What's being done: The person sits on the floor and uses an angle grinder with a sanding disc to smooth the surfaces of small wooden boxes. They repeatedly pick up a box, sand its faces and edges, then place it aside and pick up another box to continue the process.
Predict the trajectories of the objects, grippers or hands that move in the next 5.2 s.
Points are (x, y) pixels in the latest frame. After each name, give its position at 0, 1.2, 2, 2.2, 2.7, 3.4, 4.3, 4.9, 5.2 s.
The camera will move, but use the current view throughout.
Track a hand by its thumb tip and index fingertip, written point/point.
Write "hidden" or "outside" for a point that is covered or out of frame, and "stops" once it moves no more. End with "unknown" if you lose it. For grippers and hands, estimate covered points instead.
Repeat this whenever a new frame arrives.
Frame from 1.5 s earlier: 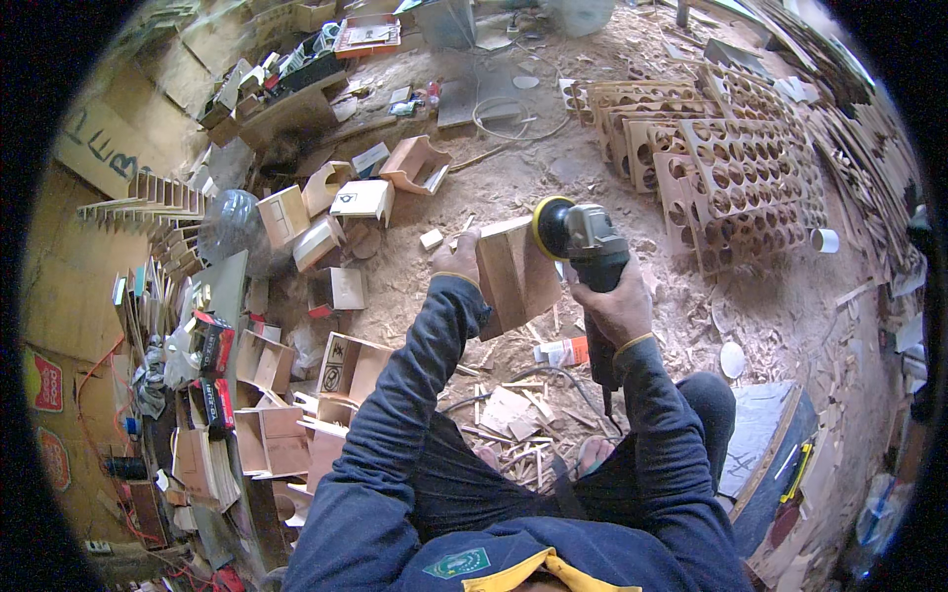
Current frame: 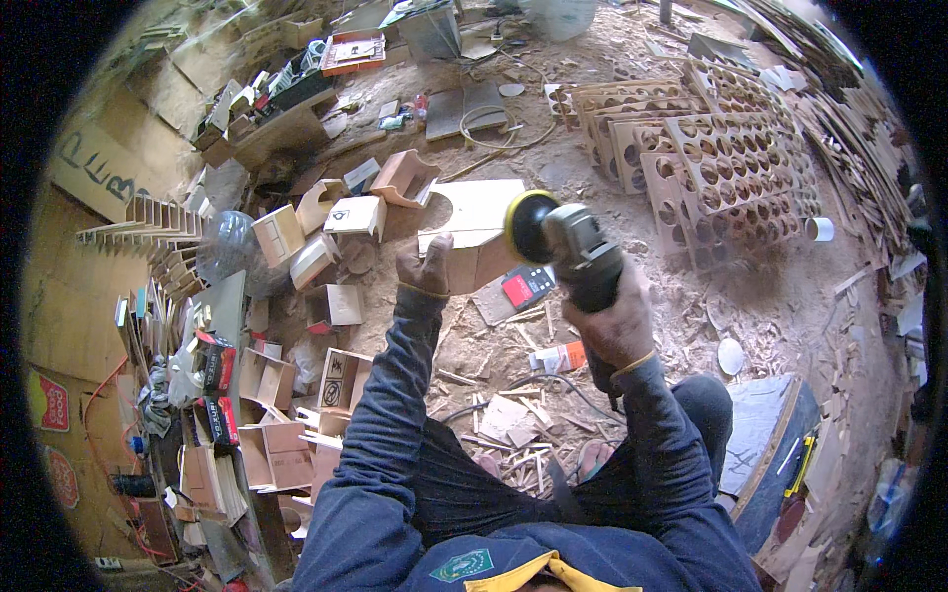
angle grinder with yellow sanding disc: (587, 263) (594, 285) (571, 269) (563, 267) (590, 277) (595, 273) (635, 297) (629, 318) (599, 299)
small brown plywood box: (477, 234) (447, 217) (441, 223) (446, 225) (452, 216) (458, 219) (312, 209) stops
small plywood box with grey-white faces: (267, 379) (267, 379) (267, 379) (267, 379) (267, 379) (267, 379) (267, 379) (263, 356) (249, 330)
left hand: (440, 236)/(449, 233) (374, 235)/(388, 222) (377, 246)/(397, 229) (396, 250)/(395, 238) (375, 238)/(396, 217) (378, 232)/(406, 210) (304, 243)/(335, 257) (271, 359)/(259, 371) (302, 327)/(267, 338)
right hand: (571, 302)/(598, 263) (573, 295)/(579, 282) (546, 292)/(557, 262) (536, 294)/(551, 260) (565, 296)/(582, 270) (580, 300)/(607, 273) (622, 319)/(632, 304) (614, 341)/(627, 318) (582, 328)/(596, 299)

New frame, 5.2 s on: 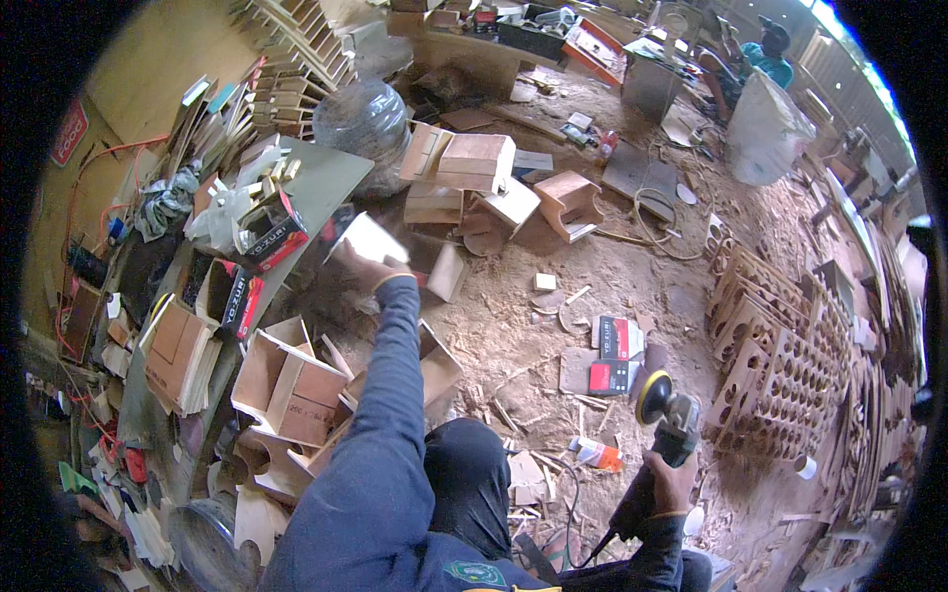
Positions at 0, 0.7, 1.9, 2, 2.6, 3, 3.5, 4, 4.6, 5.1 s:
angle grinder with yellow sanding disc: (673, 441) (686, 423) (679, 418) (701, 417) (698, 428) (675, 437) (690, 422) (670, 439) (673, 417) (701, 426)
small plywood box with grey-white faces: (367, 249) (695, 364) (722, 405) (724, 408) (749, 427) (743, 423) (719, 450) (770, 440) (703, 465) (700, 456)
left hand: (381, 258)/(341, 243) (618, 280)/(585, 268) (622, 296)/(611, 293) (620, 294)/(606, 288) (636, 302)/(616, 287) (613, 285)/(618, 278) (631, 330)/(638, 330) (612, 272)/(608, 260) (630, 306)/(601, 317) (621, 304)/(595, 322)
right hand: (648, 454)/(668, 438) (658, 439)/(687, 420) (654, 432)/(691, 420) (674, 430)/(704, 423) (670, 442)/(698, 431) (652, 454)/(681, 433) (667, 439)/(698, 419) (646, 460)/(677, 439) (649, 437)/(678, 419) (677, 431)/(700, 423)

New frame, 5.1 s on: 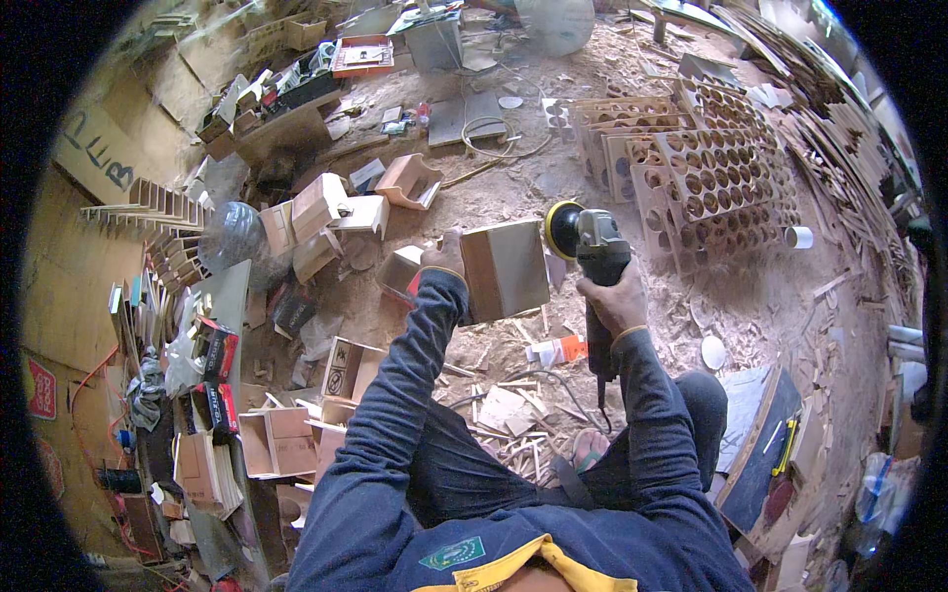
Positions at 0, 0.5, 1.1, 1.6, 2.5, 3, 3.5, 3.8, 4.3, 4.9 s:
angle grinder with yellow sanding disc: (603, 260) (614, 257) (590, 264) (563, 269) (590, 274) (590, 277) (573, 259) (573, 260) (615, 271) (587, 260)
small plywood box with grey-white faces: (502, 271) (503, 271) (488, 210) (490, 236) (483, 225) (470, 216) (467, 222) (478, 223) (476, 211) (489, 228)
left hand: (454, 222)/(456, 249) (448, 224)/(456, 245) (456, 229)/(460, 235) (452, 228)/(460, 235) (416, 224)/(441, 216) (392, 223)/(421, 207) (400, 226)/(429, 211) (418, 227)/(447, 214) (398, 225)/(427, 211) (413, 236)/(446, 224)
right hand: (579, 279)/(604, 259) (592, 277)/(623, 260) (574, 294)/(598, 262) (553, 297)/(583, 264) (572, 290)/(578, 273) (570, 295)/(581, 274) (548, 279)/(561, 246) (551, 287)/(577, 251) (585, 285)/(617, 263) (567, 275)/(594, 254)

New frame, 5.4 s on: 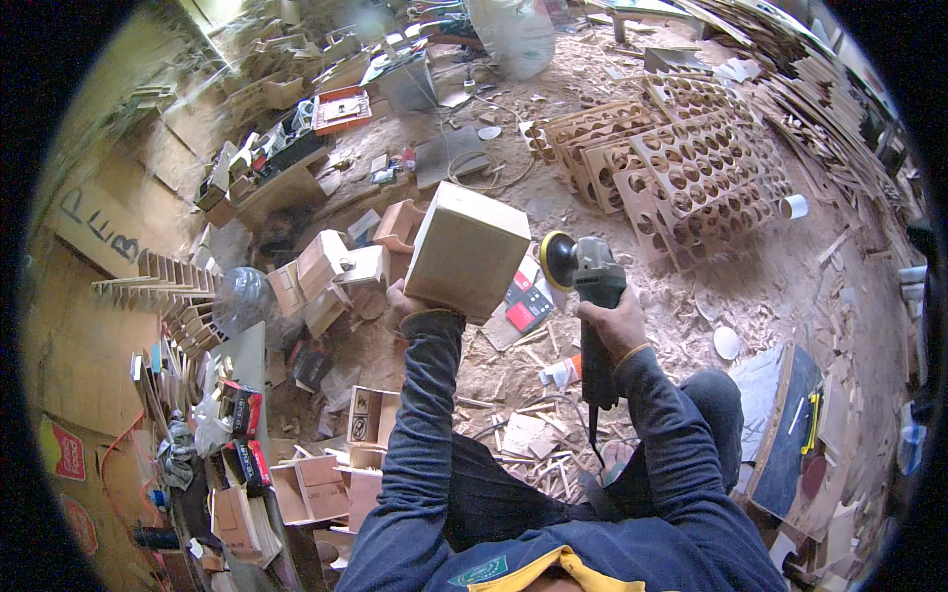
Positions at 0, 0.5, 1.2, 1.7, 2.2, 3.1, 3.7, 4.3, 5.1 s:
angle grinder with yellow sanding disc: (598, 289) (593, 292) (579, 283) (605, 285) (649, 243) (618, 269) (577, 283) (572, 285) (554, 281)
small plywood box with grey-white faces: (467, 250) (466, 252) (488, 263) (397, 266) (359, 346) (348, 338) stops
small reddish plywood box with grooved panel: (310, 490) (310, 490) (310, 490) (310, 490) (310, 490) (328, 487) (256, 320) (440, 250) (447, 248)
left hand: (395, 279)/(421, 258) (393, 280)/(413, 266) (426, 269)/(447, 262) (334, 288)/(359, 268) (319, 324)/(344, 309) (278, 481)/(295, 504) (274, 344)/(235, 364) (401, 247)/(399, 255) (426, 235)/(421, 251)
right hand: (576, 304)/(598, 288) (573, 306)/(582, 288) (562, 313)/(589, 283) (585, 300)/(594, 293) (640, 252)/(640, 264) (605, 276)/(610, 285) (561, 306)/(566, 278) (559, 312)/(572, 277) (544, 312)/(561, 277)

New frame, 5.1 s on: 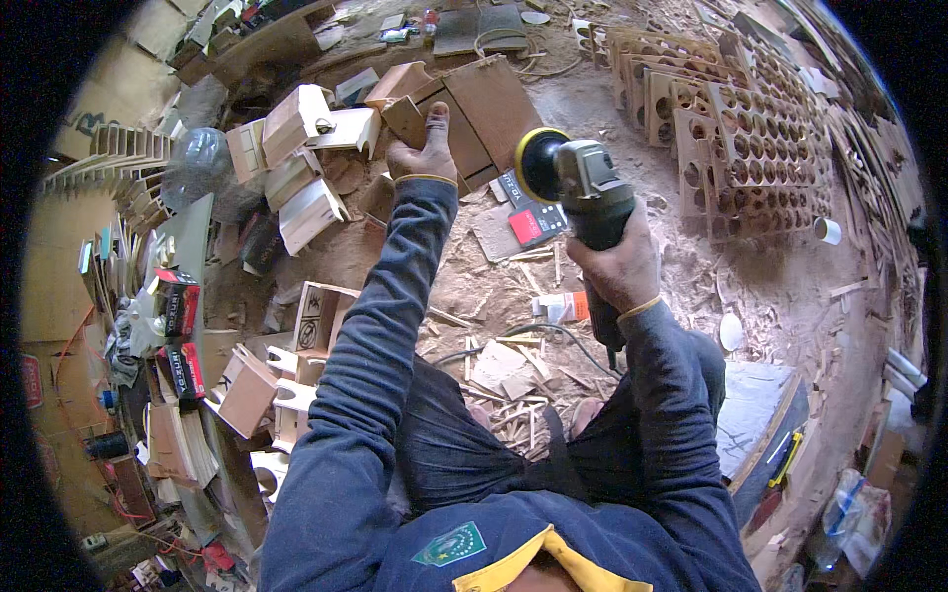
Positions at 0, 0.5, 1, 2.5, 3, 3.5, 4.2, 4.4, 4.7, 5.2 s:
angle grinder with yellow sanding disc: (597, 207) (632, 201) (591, 213) (606, 212) (609, 212) (634, 228) (595, 206) (620, 203) (623, 206) (644, 209)
small reddish plywood box with grooved panel: (470, 124) (484, 127) (463, 144) (492, 153) (501, 143) (467, 136) (514, 213) (516, 206) (505, 178) (513, 143)
left hand: (441, 102)/(426, 122) (440, 105)/(423, 119) (422, 130)/(415, 145) (432, 126)/(464, 141) (439, 134)/(469, 134) (389, 125)/(421, 122) (458, 147)/(455, 181) (452, 147)/(451, 182) (454, 139)/(461, 156) (452, 128)/(462, 139)
right hand: (574, 242)/(606, 205) (606, 223)/(638, 201) (575, 244)/(613, 207) (582, 243)/(618, 206) (587, 246)/(613, 211) (608, 251)/(626, 230) (574, 238)/(611, 208) (597, 229)/(632, 208) (599, 231)/(630, 202) (616, 227)/(648, 205)

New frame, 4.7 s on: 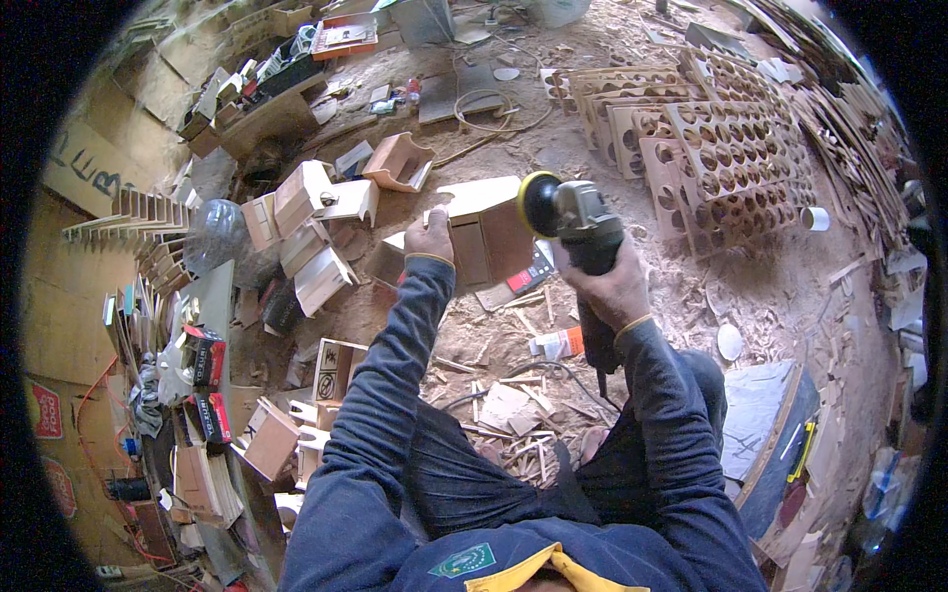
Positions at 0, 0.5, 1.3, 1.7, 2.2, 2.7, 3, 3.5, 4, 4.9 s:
angle grinder with yellow sanding disc: (590, 240) (609, 239) (620, 243) (602, 246) (581, 241) (597, 245) (599, 242) (596, 242) (588, 245) (604, 242)
small reddish plywood box with grooved panel: (483, 232) (478, 201) (492, 217) (464, 183) (466, 179) (456, 177) (460, 182) stops
left hand: (438, 203)/(447, 218) (431, 195)/(443, 203) (432, 205)/(447, 204) (423, 199)/(437, 196) (425, 196)/(431, 191) (396, 198)/(408, 186) (400, 203)/(412, 192) (414, 198)/(428, 199) (425, 199)/(431, 209) (401, 199)/(414, 188)
right hand: (571, 267)/(596, 235) (586, 260)/(614, 235) (592, 259)/(619, 236) (577, 270)/(598, 238) (557, 262)/(570, 234) (577, 258)/(588, 242) (577, 257)/(587, 237) (571, 261)/(582, 236) (563, 268)/(574, 241) (583, 258)/(593, 238)

